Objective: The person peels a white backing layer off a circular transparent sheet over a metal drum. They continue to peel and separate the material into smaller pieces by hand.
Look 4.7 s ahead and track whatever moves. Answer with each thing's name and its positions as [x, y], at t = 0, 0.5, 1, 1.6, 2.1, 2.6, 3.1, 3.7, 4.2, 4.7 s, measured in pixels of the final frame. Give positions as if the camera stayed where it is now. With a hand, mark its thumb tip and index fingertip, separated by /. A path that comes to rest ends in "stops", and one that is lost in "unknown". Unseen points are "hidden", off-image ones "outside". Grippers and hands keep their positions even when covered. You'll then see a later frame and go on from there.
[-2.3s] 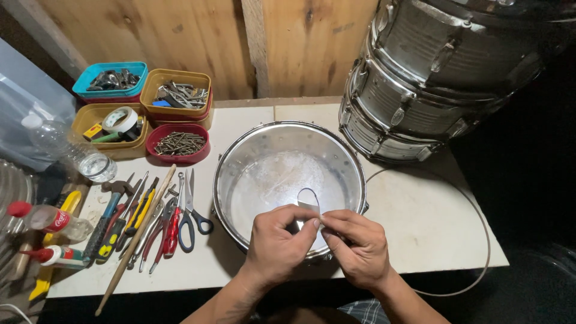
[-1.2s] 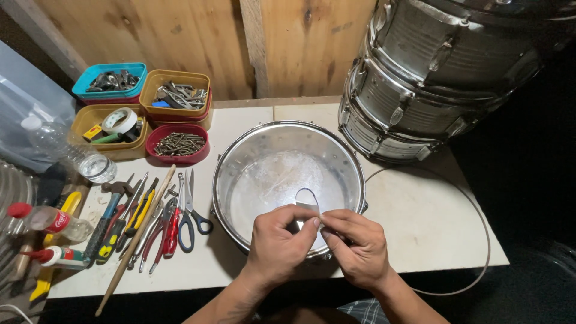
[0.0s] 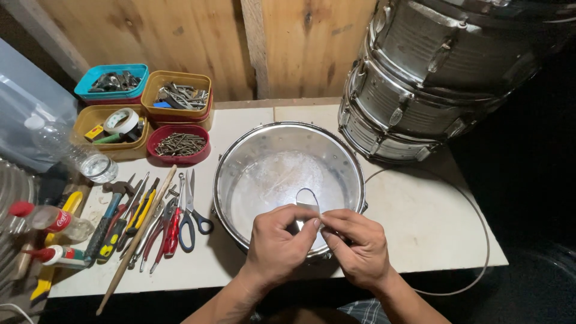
circular transparent plastic sheet: [308, 202] [308, 202] [308, 202] [307, 200] [301, 200] [304, 201] [300, 200] [309, 212] [316, 205] [319, 206]
left hand: [316, 221]/[320, 217] [316, 221]/[318, 217] [315, 221]/[318, 219] [316, 221]/[320, 216] [309, 223]/[309, 225] [313, 225]/[316, 221] [309, 227]/[308, 227] [307, 225]/[306, 222] [298, 226]/[296, 225] [307, 209]/[303, 215]
right hand: [325, 229]/[318, 220] [324, 230]/[318, 220] [324, 230]/[319, 220] [324, 229]/[318, 215] [319, 234]/[313, 222] [321, 232]/[317, 219] [319, 233]/[313, 223] [326, 223]/[321, 216] [340, 205]/[339, 203] [338, 207]/[337, 201]

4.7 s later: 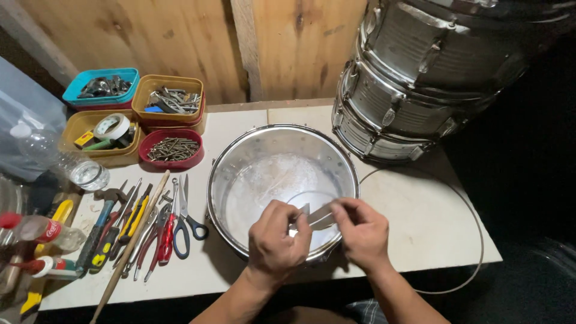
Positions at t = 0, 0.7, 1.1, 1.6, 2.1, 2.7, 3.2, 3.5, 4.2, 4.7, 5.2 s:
circular transparent plastic sheet: [314, 209] [330, 173] [323, 179] [328, 177] [380, 168] [454, 208] [418, 217] [372, 215] [350, 219] [342, 217] [341, 218]
white backing strip: [303, 212] [343, 221] [340, 228] [252, 198] [338, 237] [383, 216] [387, 209] stops
left hand: [301, 213]/[298, 219] [337, 235]/[339, 234] [333, 246]/[341, 241] [239, 198]/[237, 190] [330, 237]/[336, 231] [383, 228]/[380, 222] [412, 256]/[412, 253] [393, 240]/[396, 236] [359, 235]/[361, 235] [348, 232]/[351, 233] [347, 232]/[348, 234]
right hand: [333, 209]/[332, 203] [354, 180]/[355, 186] [349, 184]/[349, 187] [349, 184]/[351, 185] [392, 185]/[403, 185] [475, 227]/[483, 223] [441, 227]/[445, 222] [385, 242]/[393, 230] [365, 244]/[362, 232] [354, 243]/[352, 233] [352, 242]/[349, 233]

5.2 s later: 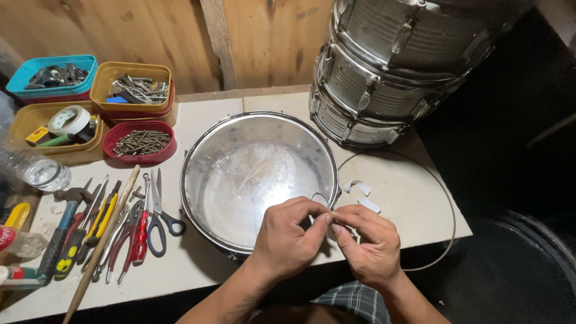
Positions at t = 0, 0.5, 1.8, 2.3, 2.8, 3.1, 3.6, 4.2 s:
circular transparent plastic sheet: [321, 202] [329, 226] [328, 207] [340, 218] [335, 218] [330, 208] [329, 207] [326, 205]
left hand: [328, 216]/[329, 218] [323, 217]/[307, 187] [340, 221]/[338, 220] [336, 215]/[336, 211] [335, 215]/[335, 214] [332, 215]/[333, 214] stops
right hand: [333, 226]/[329, 217] [341, 213]/[350, 185] [341, 223]/[335, 210] [342, 236]/[338, 207] [344, 234]/[336, 209] [343, 226]/[333, 209] stops

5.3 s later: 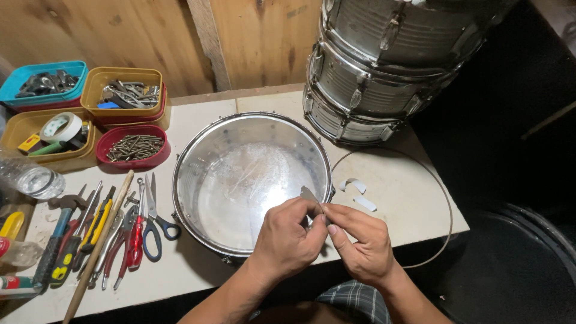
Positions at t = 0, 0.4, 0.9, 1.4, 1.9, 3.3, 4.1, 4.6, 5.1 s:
circular transparent plastic sheet: [316, 204] [315, 204] [312, 200] [313, 198] [310, 195] [412, 197] [439, 222] [429, 221] [373, 232]
white backing strip: hidden hidden hidden hidden hidden [348, 228] [387, 224] [365, 204] [367, 197]
left hand: [319, 218]/[320, 215] [319, 217]/[319, 216] [314, 219]/[313, 222] [316, 222]/[319, 223] [310, 220]/[307, 228] [331, 225]/[326, 229] [388, 227]/[380, 226] [353, 226]/[359, 220] [360, 213]/[354, 186]
right hand: [329, 227]/[322, 210] [330, 227]/[322, 209] [329, 231]/[321, 210] [329, 228]/[321, 210] [325, 231]/[319, 212] [436, 200]/[429, 197] [473, 229]/[467, 222] [463, 228]/[462, 215] [402, 228]/[396, 213]

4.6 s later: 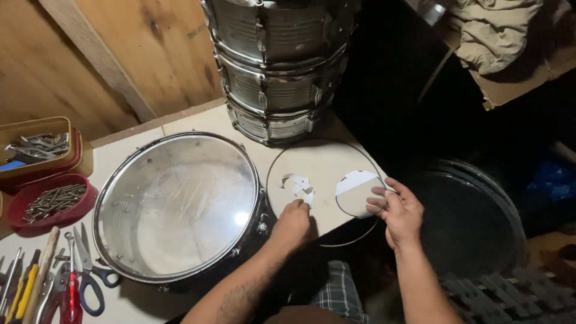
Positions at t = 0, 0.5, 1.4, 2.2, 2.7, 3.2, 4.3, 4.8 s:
circular transparent plastic sheet: [360, 194] [306, 219] [243, 236] [233, 221] [233, 224] [228, 217] stops
left hand: [301, 218]/[306, 211] [287, 204]/[279, 181] [212, 229]/[213, 218] [225, 226]/[231, 223] [230, 226]/[234, 225] [230, 224]/[234, 222] stops
right hand: [388, 192]/[385, 181] [330, 208]/[324, 195] [250, 219]/[248, 217] [235, 226]/[233, 221] [233, 237]/[230, 220] [235, 237]/[230, 218] [237, 234]/[232, 217] [237, 233]/[231, 218]

